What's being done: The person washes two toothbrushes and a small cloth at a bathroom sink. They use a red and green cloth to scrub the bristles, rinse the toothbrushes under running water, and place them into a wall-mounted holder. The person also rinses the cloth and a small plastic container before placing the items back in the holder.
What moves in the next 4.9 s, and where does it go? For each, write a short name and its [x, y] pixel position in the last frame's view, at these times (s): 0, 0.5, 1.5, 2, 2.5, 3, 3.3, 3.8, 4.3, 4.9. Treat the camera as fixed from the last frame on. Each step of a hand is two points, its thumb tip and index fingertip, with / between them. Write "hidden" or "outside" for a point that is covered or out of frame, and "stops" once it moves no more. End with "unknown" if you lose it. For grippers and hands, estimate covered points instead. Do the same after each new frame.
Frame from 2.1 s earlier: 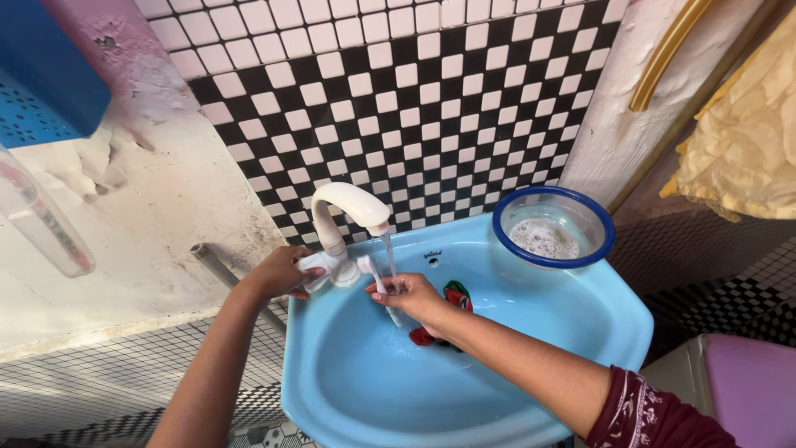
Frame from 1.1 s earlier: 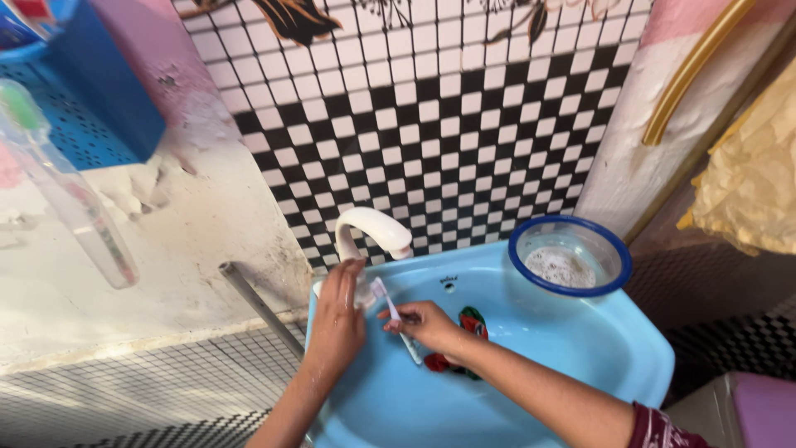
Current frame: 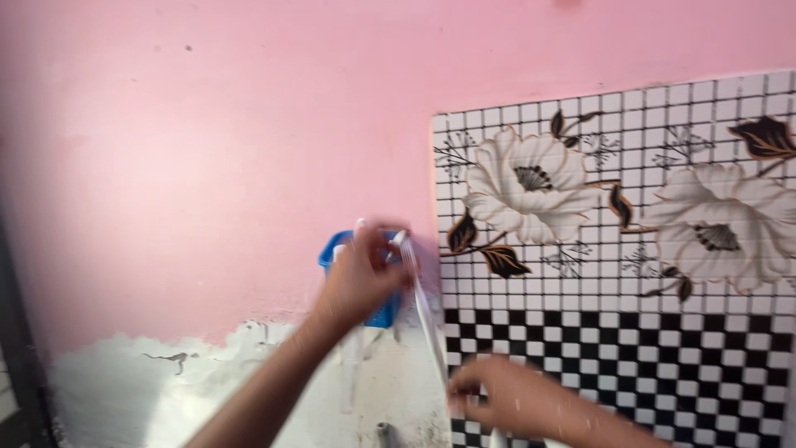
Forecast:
white toothbrush: [423, 311] [316, 161] hidden hidden hidden hidden hidden hidden hidden hidden
clear bowl with blue rim: outside outside outside [764, 411] outside outside outside outside stops
left hand: [411, 269]/[406, 235] [306, 115]/[298, 99] [484, 265]/[495, 233] outside outside outside outside outside outside outside
right hand: [455, 406]/[454, 395] [403, 214]/[404, 205] [481, 266]/[477, 218] [789, 395]/outside outside outside outside outside outside outside

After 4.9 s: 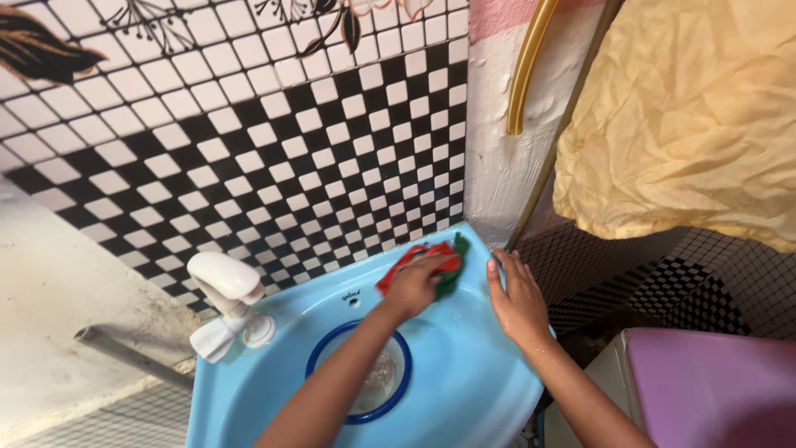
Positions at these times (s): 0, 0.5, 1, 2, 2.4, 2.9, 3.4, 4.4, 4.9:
red and green cloth: [430, 265] [467, 268] [292, 312] [369, 272] [262, 323] [236, 366] [275, 445] [277, 415] [375, 364]
left hand: [437, 280]/[450, 256] [469, 289]/[476, 267] [303, 303]/[292, 296] [369, 294]/[372, 267] [271, 341]/[268, 332] [240, 391]/[225, 361] [288, 405]/[267, 404] [307, 360]/[285, 379] [379, 397]/[379, 348]
right hand: [491, 265]/[497, 249] [494, 270]/[493, 245] [467, 280]/[469, 265] [465, 285]/[471, 269] [462, 284]/[470, 268] [462, 284]/[470, 268] [458, 295]/[468, 270] [462, 316]/[467, 279] [410, 410]/[389, 384]

